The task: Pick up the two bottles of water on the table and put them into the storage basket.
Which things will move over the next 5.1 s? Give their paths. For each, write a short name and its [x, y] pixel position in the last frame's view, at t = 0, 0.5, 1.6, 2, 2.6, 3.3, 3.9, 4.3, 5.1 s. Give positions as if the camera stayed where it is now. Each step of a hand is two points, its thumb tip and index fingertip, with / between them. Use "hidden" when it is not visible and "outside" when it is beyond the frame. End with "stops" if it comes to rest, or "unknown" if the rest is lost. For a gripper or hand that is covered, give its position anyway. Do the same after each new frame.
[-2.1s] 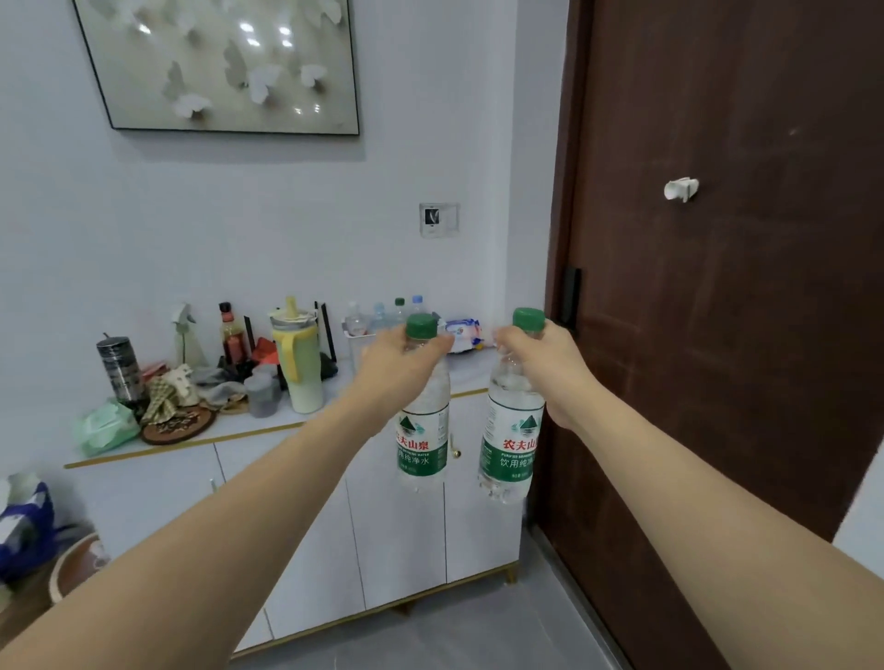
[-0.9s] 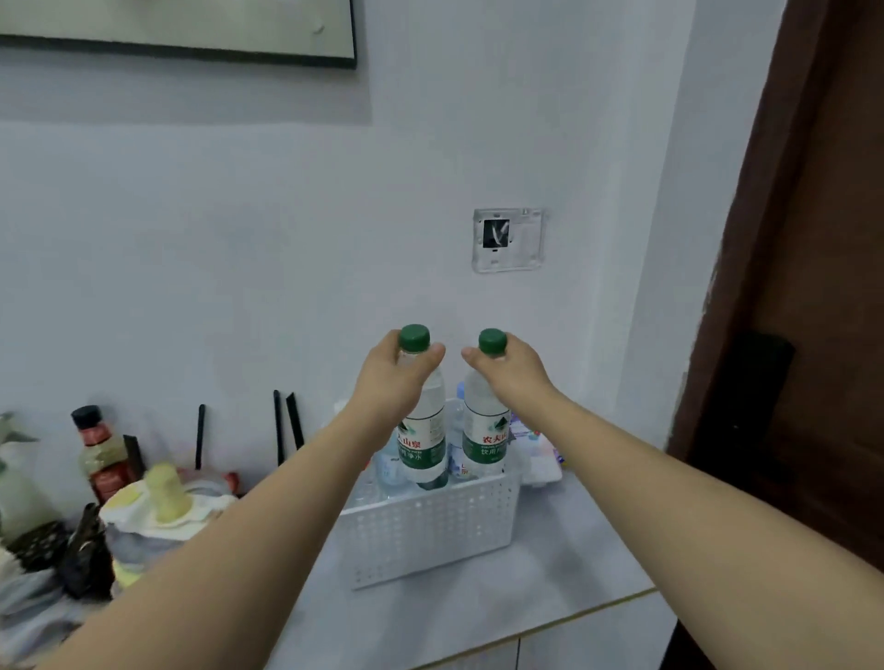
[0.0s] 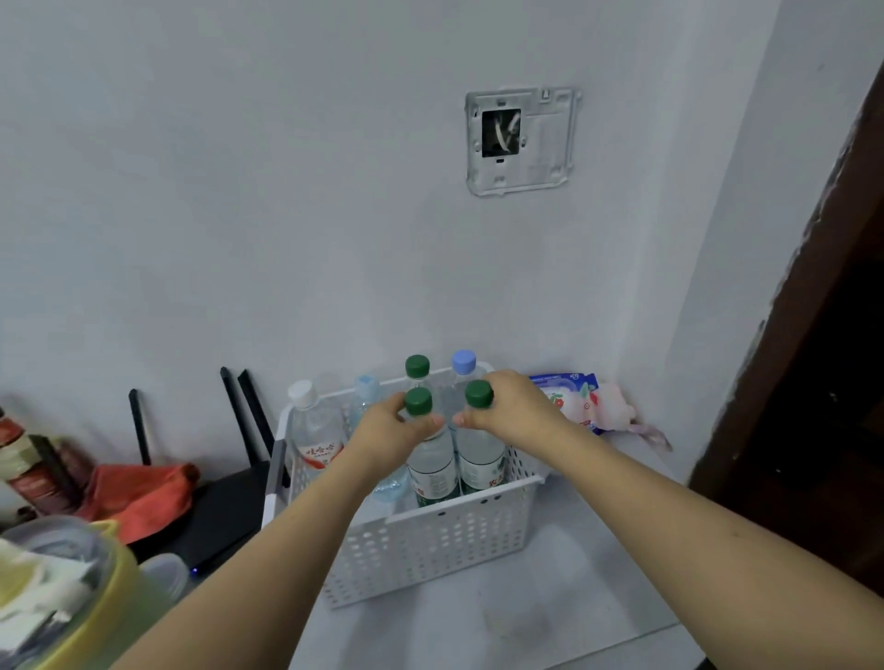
green-capped water bottle: [431, 457] [430, 486] hidden hidden hidden hidden hidden hidden hidden
green-capped water bottle: [481, 448] [476, 469] hidden hidden hidden hidden hidden hidden hidden
left hand: [443, 416]/[430, 402] [498, 368]/[482, 327] unknown
right hand: [451, 419]/[466, 413] [598, 403]/[620, 359] unknown

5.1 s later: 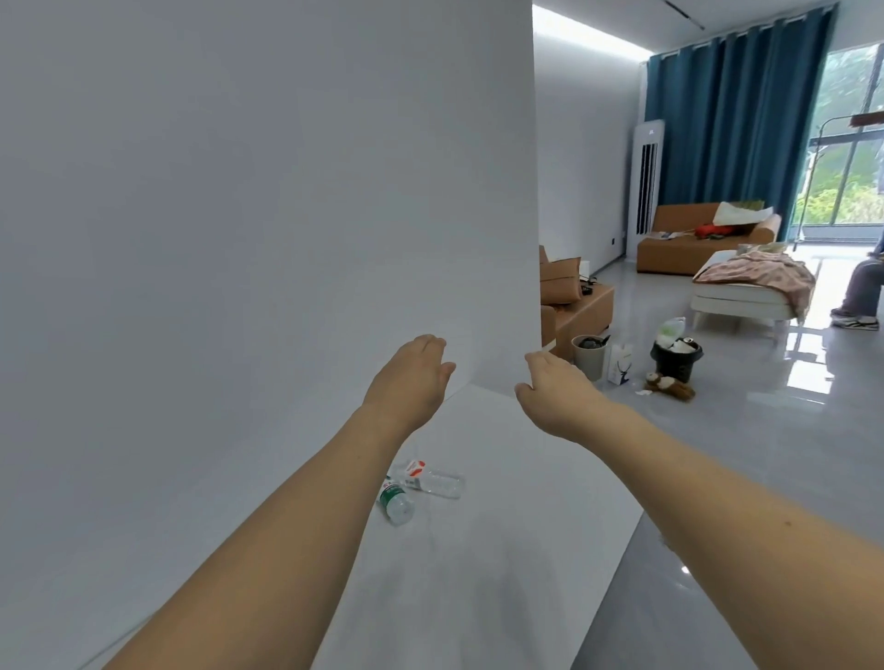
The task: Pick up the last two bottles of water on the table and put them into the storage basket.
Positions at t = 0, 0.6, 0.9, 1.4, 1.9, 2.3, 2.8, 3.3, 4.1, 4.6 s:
green-capped water bottle: [392, 497] [392, 497] [392, 497] [392, 497] [386, 502] [384, 500] [300, 513] hidden hidden hidden
white-capped water bottle with red label: [430, 479] [430, 479] [430, 479] [430, 479] [422, 479] [424, 474] [346, 462] outside hidden hidden
left hand: [447, 360]/[439, 339] [441, 327]/[431, 317] [406, 356]/[392, 349] [373, 439]/[372, 445] [380, 468]/[374, 475] [365, 467]/[365, 471] [257, 469]/[251, 487] unknown
right hand: [526, 380]/[530, 368] [500, 333]/[502, 326] [463, 362]/[464, 351] [417, 448]/[418, 439] [402, 474]/[408, 458] [399, 468]/[398, 458] [295, 448]/[307, 449] unknown

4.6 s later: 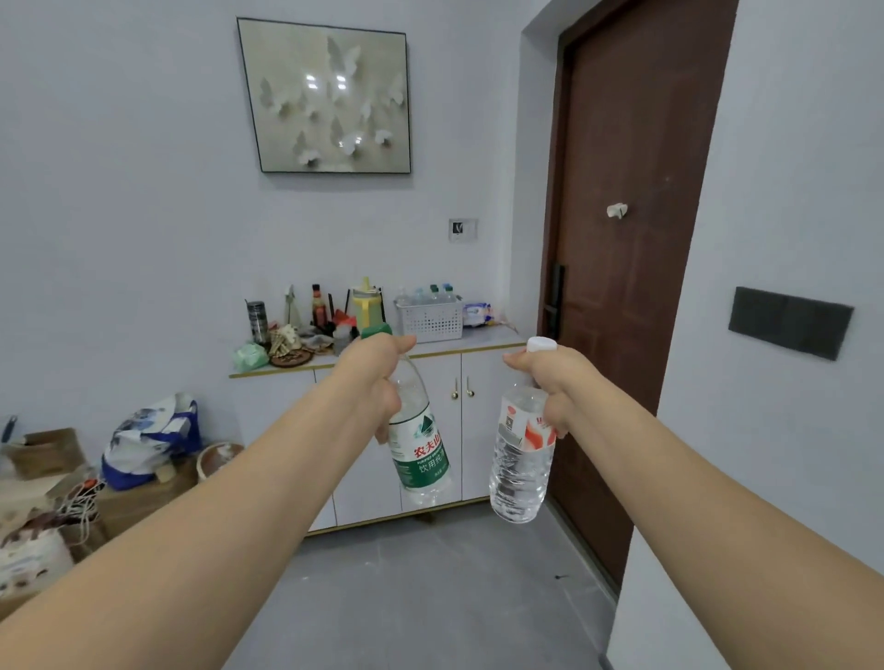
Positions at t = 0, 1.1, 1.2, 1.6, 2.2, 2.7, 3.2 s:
green-capped water bottle: [412, 423] [405, 279] [404, 274] [400, 262] [404, 281] [407, 303] [408, 311]
white-capped water bottle with red label: [525, 435] [445, 276] [443, 273] [435, 269] [421, 278] [421, 300] [422, 303]
left hand: [420, 341]/[389, 360] [407, 244]/[401, 247] [404, 242]/[400, 244] [401, 237]/[398, 235] [405, 258]/[400, 257] [411, 290]/[408, 288] [411, 297]/[406, 294]
right hand: [497, 355]/[511, 355] [440, 247]/[446, 251] [439, 245]/[444, 249] [436, 244]/[442, 247] [416, 261]/[419, 262] [417, 295]/[422, 293] [417, 295]/[419, 291]

